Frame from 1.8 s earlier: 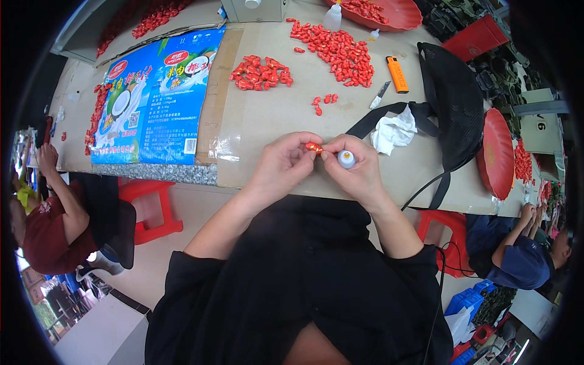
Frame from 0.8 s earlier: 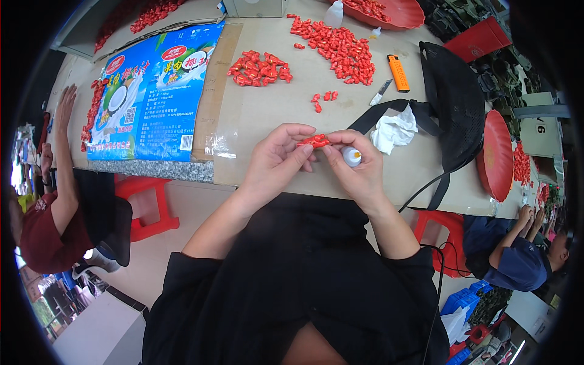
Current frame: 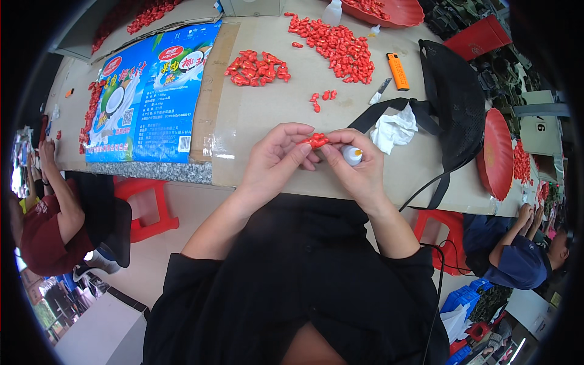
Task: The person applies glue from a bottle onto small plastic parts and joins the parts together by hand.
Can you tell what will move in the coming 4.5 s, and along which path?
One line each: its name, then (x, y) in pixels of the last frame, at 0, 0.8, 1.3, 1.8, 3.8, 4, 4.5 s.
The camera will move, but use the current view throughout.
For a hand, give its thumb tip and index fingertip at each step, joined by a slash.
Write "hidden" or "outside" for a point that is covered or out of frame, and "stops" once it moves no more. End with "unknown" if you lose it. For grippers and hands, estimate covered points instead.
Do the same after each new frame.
clear glue bottle with yellow nozzle: (352, 155) (351, 151) (349, 147) (346, 151) (349, 155) (353, 156) (353, 139)
red and gold plastic figurine: (317, 141) (311, 142) (311, 142) (311, 145) hidden (383, 1) hidden
left hand: (309, 147)/(314, 131) (308, 149)/(315, 136) (311, 154)/(316, 136) (310, 156)/(319, 138) (384, 13)/(388, 7) (380, 7)/outside (276, 82)/(290, 70)
right hand: (328, 150)/(328, 141) (326, 149)/(327, 143) (325, 147)/(325, 146) (324, 153)/(325, 154) (328, 152)/(327, 143) (329, 152)/(329, 144) (347, 145)/(350, 125)

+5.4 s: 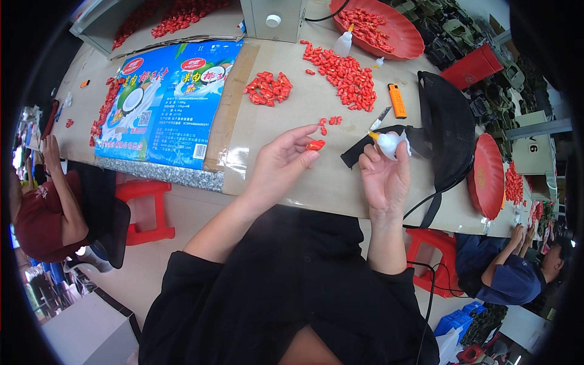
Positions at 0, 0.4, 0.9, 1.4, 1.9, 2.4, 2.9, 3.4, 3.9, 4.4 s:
clear glue bottle with yellow nozzle: (389, 144) (366, 164) (362, 168) stops
left hand: (317, 154)/(320, 135) (316, 162)/(314, 147) (315, 163)/(311, 148) unknown
right hand: (402, 147)/(393, 136) (364, 165)/(372, 153) (354, 176)/(369, 160) (352, 174)/(367, 159) stops

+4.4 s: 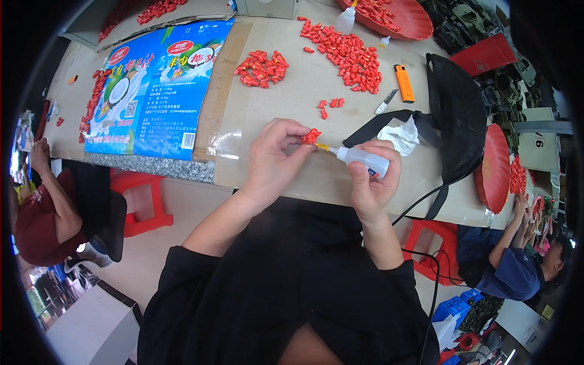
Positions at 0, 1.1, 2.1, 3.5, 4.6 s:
clear glue bottle with yellow nozzle: (363, 160) (363, 156) (362, 156) (386, 140) (365, 150)
right hand: (351, 164)/(369, 151) (351, 160)/(370, 146) (349, 161)/(369, 147) (398, 142)/(395, 131) (359, 156)/(370, 140)

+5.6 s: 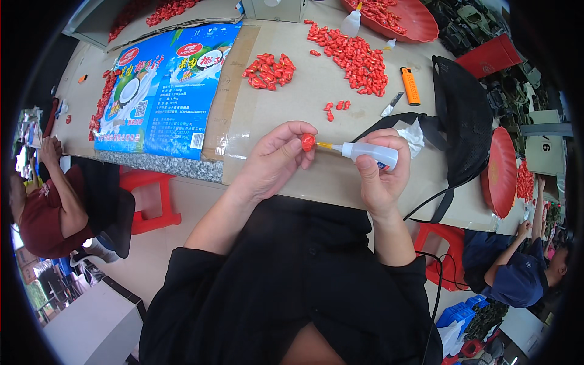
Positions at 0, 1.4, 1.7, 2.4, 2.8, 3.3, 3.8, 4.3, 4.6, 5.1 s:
clear glue bottle with yellow nozzle: hidden (398, 135) (393, 120) (372, 104) (382, 149) (374, 161) (368, 165) (365, 166) (362, 165) (358, 165)
red and gold plastic figurine body: (308, 141) (309, 142) (310, 142) (314, 144) (320, 153) stops
small red plastic part: (347, 105) (347, 105) (347, 105) (347, 130) (348, 147) (336, 156) (332, 159) stops
left hand: (303, 141)/(315, 135) (304, 146)/(308, 133) (305, 147)/(310, 134) (307, 149)/(313, 136) (313, 154)/(319, 144) (318, 158)/(323, 147) stops

